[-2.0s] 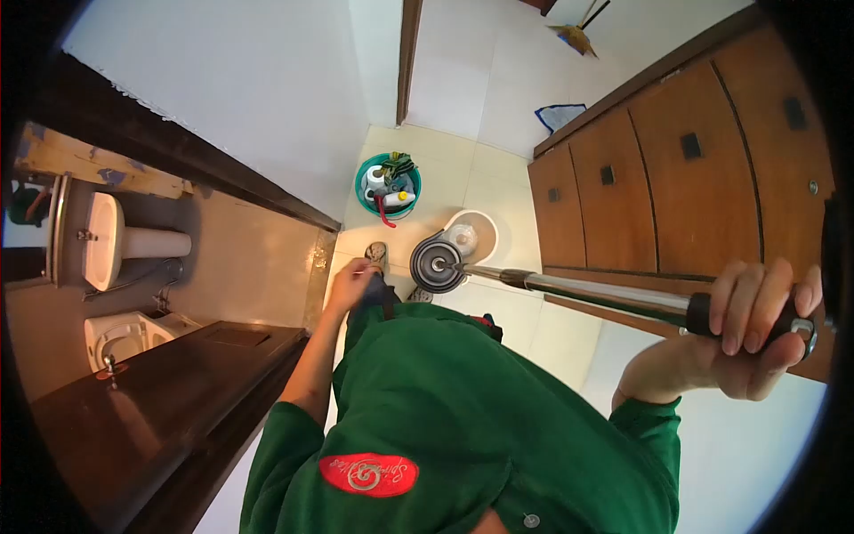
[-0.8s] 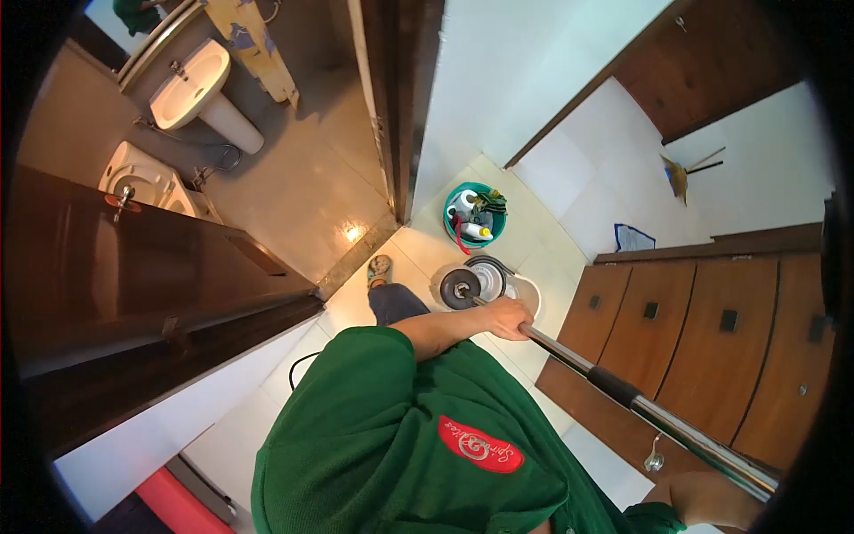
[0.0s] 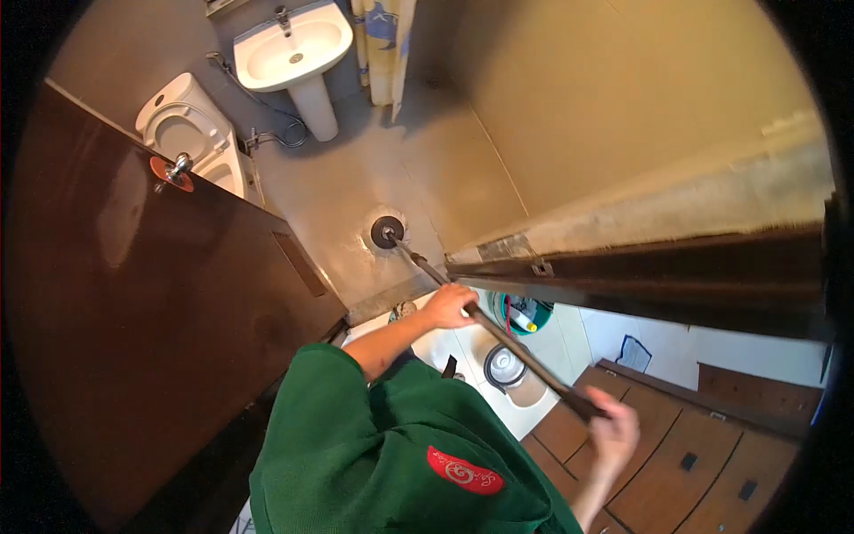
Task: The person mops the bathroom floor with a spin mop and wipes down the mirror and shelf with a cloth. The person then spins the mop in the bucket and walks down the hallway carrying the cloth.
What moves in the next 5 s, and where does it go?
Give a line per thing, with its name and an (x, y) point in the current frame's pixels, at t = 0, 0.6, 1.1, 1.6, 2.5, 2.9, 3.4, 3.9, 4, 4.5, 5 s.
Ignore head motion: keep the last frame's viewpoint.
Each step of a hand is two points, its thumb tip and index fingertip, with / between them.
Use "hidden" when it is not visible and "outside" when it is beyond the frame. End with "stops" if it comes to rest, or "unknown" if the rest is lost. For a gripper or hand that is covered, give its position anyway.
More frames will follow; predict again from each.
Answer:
spin mop with metal handle: (460, 299) (381, 226) (398, 272) (398, 312) (343, 241) (382, 278) (324, 203) (455, 332) (452, 319) (396, 141) (443, 299)
left hand: (473, 324)/(470, 311) (409, 273)/(413, 262) (433, 312)/(433, 306) (439, 354)/(436, 352) (367, 283)/(362, 258) (415, 319)/(421, 307) (348, 272)/(335, 244) (478, 389)/(477, 385) (472, 369)/(472, 366) (391, 284)/(385, 259) (459, 354)/(473, 336)
right hand: (589, 430)/(597, 412) (465, 341)/(465, 323) (512, 369)/(507, 358) (510, 414)/(507, 395) (417, 326)/(416, 309) (473, 390)/(466, 366) (368, 263)/(361, 253) (532, 455)/(526, 441) (523, 445)/(522, 428) (414, 194)/(417, 184) (499, 426)/(502, 410)

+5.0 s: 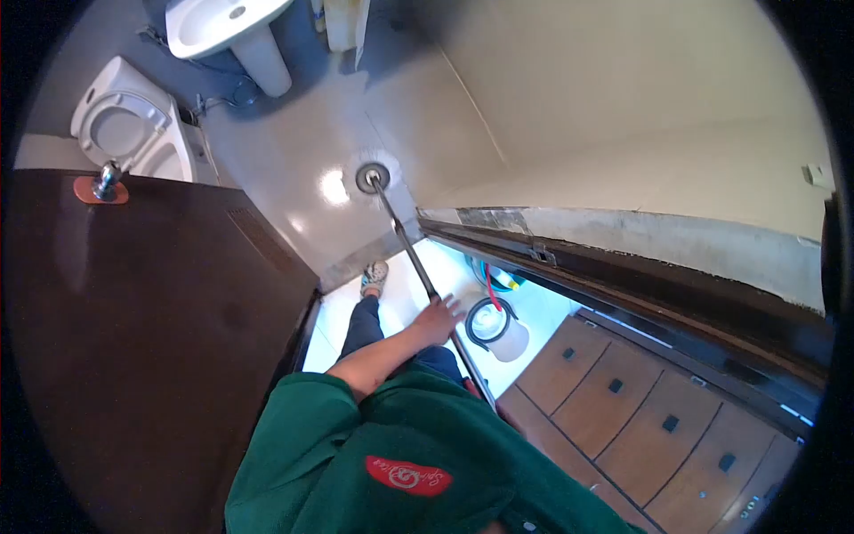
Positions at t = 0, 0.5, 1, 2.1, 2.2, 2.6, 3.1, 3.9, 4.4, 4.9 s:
spin mop with metal handle: (426, 280) (420, 231) (418, 315) (423, 301) (455, 324) (390, 324) (418, 311) (382, 290) (460, 323) (452, 317)
left hand: (447, 337)/(459, 316) (436, 268)/(440, 261) (436, 354)/(442, 342) (449, 335)/(452, 330) (474, 354)/(476, 351) (424, 349)/(424, 342) (443, 336)/(445, 331) (405, 321)/(411, 309) (483, 356)/(488, 350) (471, 351)/(476, 347)
right hand: (497, 420)/(498, 400) (476, 378)/(475, 360) (515, 443)/(507, 425) (514, 442)/(518, 418) (536, 458)/(542, 432) (516, 448)/(512, 417) (553, 461)/(552, 429) (502, 424)/(498, 398) (585, 480)/(587, 452) (577, 461)/(576, 438)

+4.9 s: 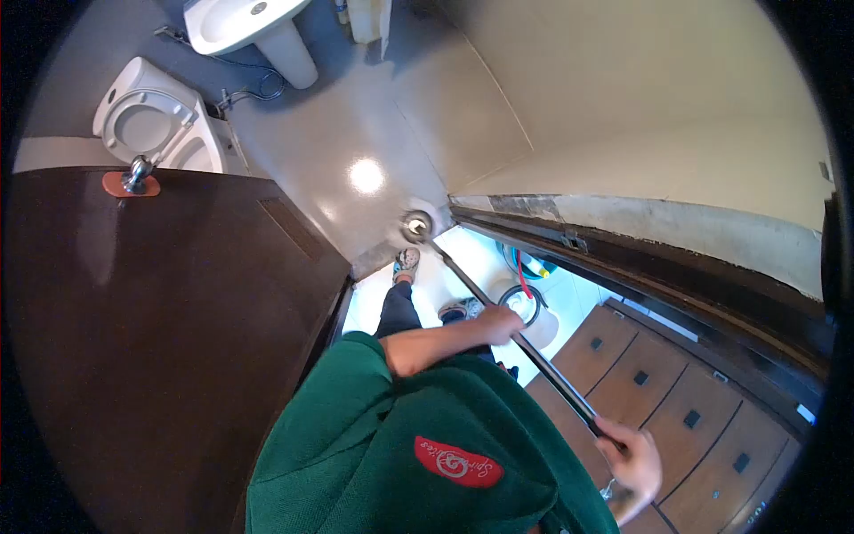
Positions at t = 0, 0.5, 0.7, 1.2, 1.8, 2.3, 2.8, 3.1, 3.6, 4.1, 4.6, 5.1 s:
spin mop with metal handle: (486, 302) (404, 272) (457, 299) (348, 228) (479, 241) (420, 106) (476, 232) (544, 289) (502, 212) (514, 159) (539, 214) (566, 285)
yellow dolphin shower curtain: (368, 23) (368, 23) (368, 23) (368, 23) (368, 23) (368, 23) (368, 23) (368, 23) (368, 23) hidden hidden outside
left hand: (503, 337)/(507, 333) (435, 306)/(434, 296) (473, 331)/(478, 323) (368, 255)/(365, 238) (475, 274)/(484, 252) (441, 354)/(427, 331) (403, 355)/(394, 350) (424, 198)/(414, 191) outside unknown
right hand: (601, 447)/(602, 424) (527, 402)/(523, 375) (575, 424)/(573, 401) (445, 340)/(436, 315) (558, 383)/(556, 360) (437, 157)/(433, 140) (527, 321)/(526, 294) (605, 355)/(612, 338) (625, 270)/(628, 264) (643, 250)/(644, 243) (638, 259)/(639, 253) (629, 335)/(637, 298)

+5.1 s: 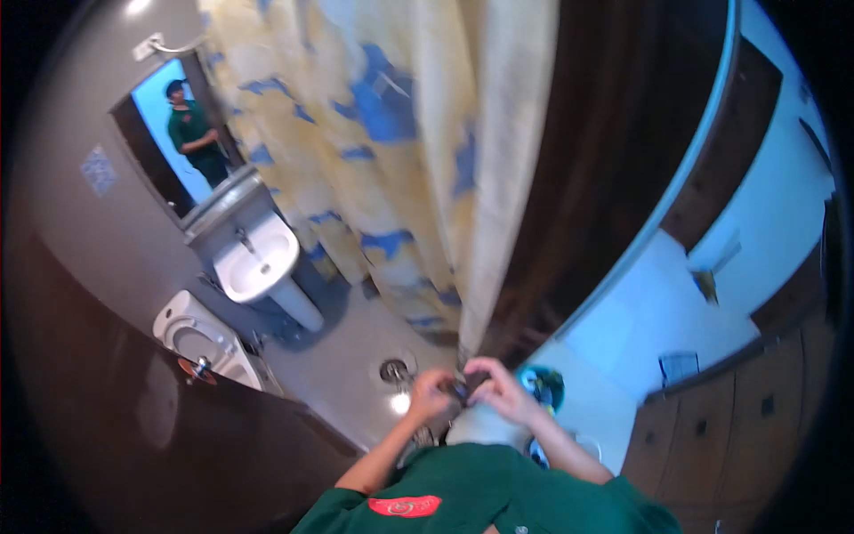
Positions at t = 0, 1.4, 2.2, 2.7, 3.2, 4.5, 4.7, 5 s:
spin mop with metal handle: (434, 383) (274, 366) (220, 312) (211, 283) (210, 279) (220, 281) (224, 275) (215, 283)
teal striped cloth: hidden (438, 396) (240, 210) (181, 211) (216, 185) (196, 199) (189, 204) (236, 167)
left hand: (452, 391)/(451, 378) (212, 347)/(218, 359) (193, 318)/(195, 325) (200, 288)/(201, 297) (198, 280)/(200, 290) (218, 279)/(217, 286) (222, 273)/(221, 280) (207, 285)/(208, 294)
right hand: (481, 391)/(478, 366) (455, 392)/(450, 382) (233, 196)/(234, 196) (183, 220)/(180, 218) (220, 189)/(216, 188) (200, 205)/(196, 204) (196, 210)/(193, 208) (241, 170)/(234, 167)

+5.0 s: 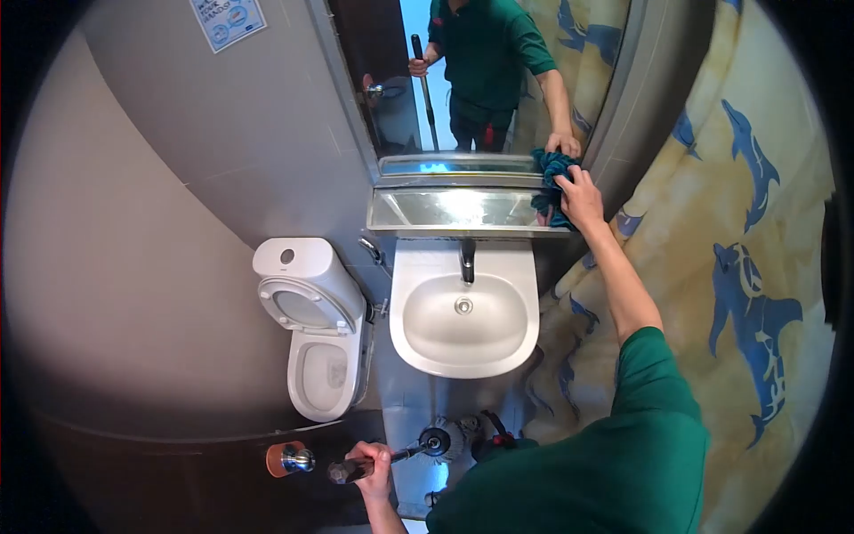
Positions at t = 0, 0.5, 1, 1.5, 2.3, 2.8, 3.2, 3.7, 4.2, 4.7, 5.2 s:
spin mop with metal handle: (403, 454) (417, 445) (409, 475) outside outside outside outside hidden hidden hidden hidden
teal striped cloth: (554, 180) (428, 178) (553, 246) outside hidden outside hidden hidden hidden hidden hidden
left hand: (386, 451)/(378, 459) (408, 445)/(398, 454) (395, 459)/(386, 464) outside outside outside outside unknown
right hand: (559, 193)/(550, 178) (436, 197)/(424, 183) (557, 244)/(557, 226) outside unknown

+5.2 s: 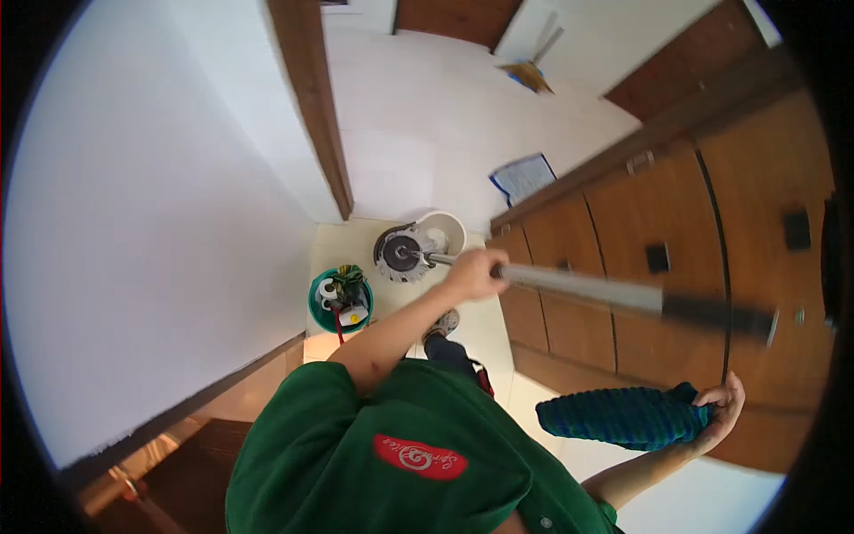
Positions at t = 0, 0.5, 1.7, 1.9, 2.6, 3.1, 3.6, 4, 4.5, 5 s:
spin mop with metal handle: (502, 271) (280, 181) (290, 121) (281, 77) hidden hidden hidden hidden hidden hidden
teal striped cloth: (623, 417) (634, 209) (504, 65) (494, 36) (344, 1) (286, 1) (223, 7) outside (123, 33) (154, 33)
beige spin mop bucket: (424, 243) (424, 207) (375, 220) (375, 220) (375, 220) (375, 220) hidden hidden hidden hidden
left hand: (500, 276)/(498, 267) (286, 160)/(291, 176) (308, 123)/(288, 137) (304, 58)/(274, 71) (287, 73)/(263, 88) (341, 97)/(345, 119) (216, 77)/(222, 79) (123, 69)/(124, 72) (123, 95)/(125, 97) (79, 98)/(80, 99)
right hand: (719, 419)/(727, 376) (642, 172)/(639, 168) (512, 59)/(498, 49) (484, 31)/(473, 28) (384, 21)/(381, 25) outside/(279, 3) outside outside (133, 25)/(132, 26) (148, 40)/(152, 37)

